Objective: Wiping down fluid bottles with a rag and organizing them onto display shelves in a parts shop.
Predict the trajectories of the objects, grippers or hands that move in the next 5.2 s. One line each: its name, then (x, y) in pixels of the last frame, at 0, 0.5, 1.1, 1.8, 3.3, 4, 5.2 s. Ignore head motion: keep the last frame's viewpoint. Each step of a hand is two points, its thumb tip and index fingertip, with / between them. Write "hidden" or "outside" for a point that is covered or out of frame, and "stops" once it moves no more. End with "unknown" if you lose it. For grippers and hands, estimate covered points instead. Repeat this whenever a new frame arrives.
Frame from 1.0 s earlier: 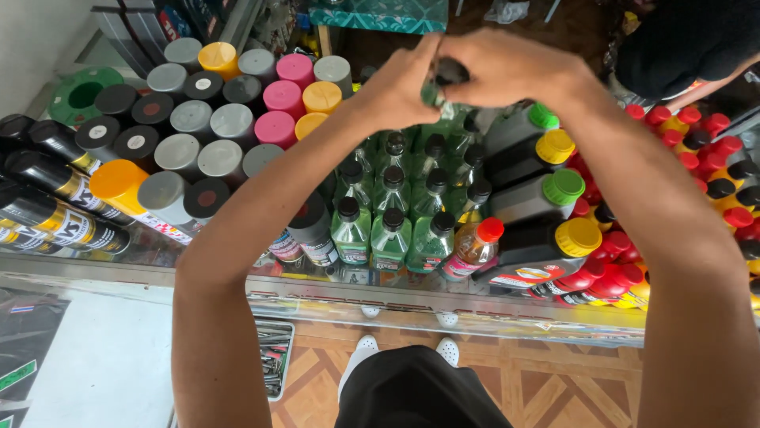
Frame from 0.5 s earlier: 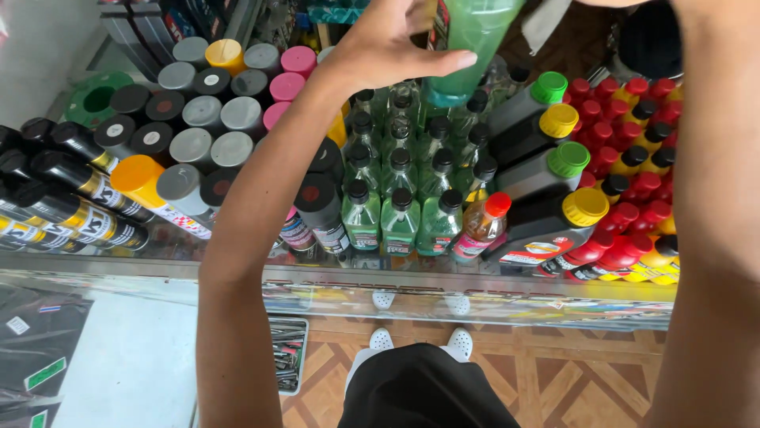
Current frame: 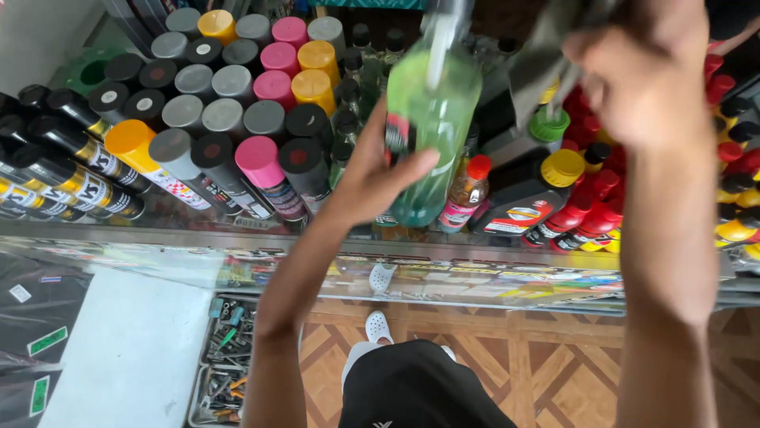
clear bottle of green fluid with black cap: (427, 125) (435, 250) (422, 282) (371, 255) (455, 246) (437, 250) (419, 252)
dark gray rag: (546, 57) (467, 261) (441, 249) hidden (474, 277) (461, 282) (438, 259)
left hand: (437, 162)/(430, 90) (441, 265)/(423, 227) (419, 281)/(406, 250) (368, 247)/(352, 227) outside/(307, 407) (389, 285)/(389, 250) (432, 262)/(430, 257)
right hand: (583, 47)/outside (504, 247)/(488, 201) (441, 258)/(448, 222) (361, 331)/(389, 277) (439, 306)/(478, 262) (427, 298)/(467, 252) (417, 305)/(438, 233)

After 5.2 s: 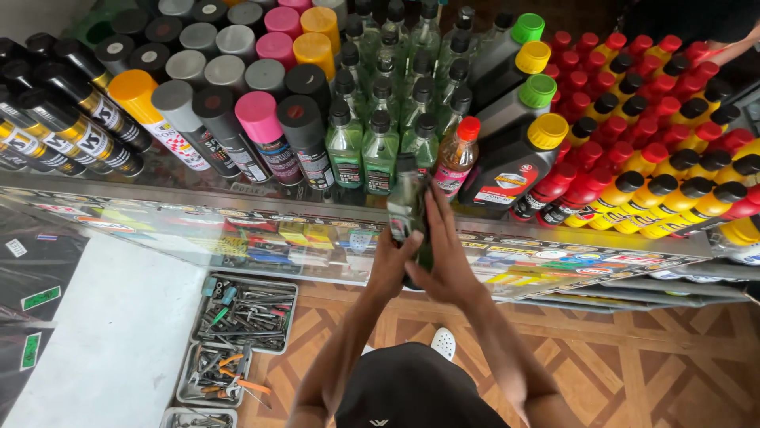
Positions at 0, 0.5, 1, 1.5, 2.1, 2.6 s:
clear bottle of green fluid with black cap: (407, 216) (412, 212) (389, 206) (388, 201) (410, 208) (420, 226)
dark gray rag: (424, 220) (431, 207) (417, 256) (414, 243) (419, 212) (445, 214)
left hand: (420, 229)/(419, 226) (424, 228)/(412, 201) (404, 216)/(385, 188) (393, 213)/(383, 188) (415, 233)/(401, 193) (407, 232)/(406, 204)
right hand: (403, 263)/(425, 196) (407, 269)/(436, 191) (412, 318)/(420, 247) (407, 303)/(417, 241) (410, 267)/(425, 203) (423, 268)/(443, 200)

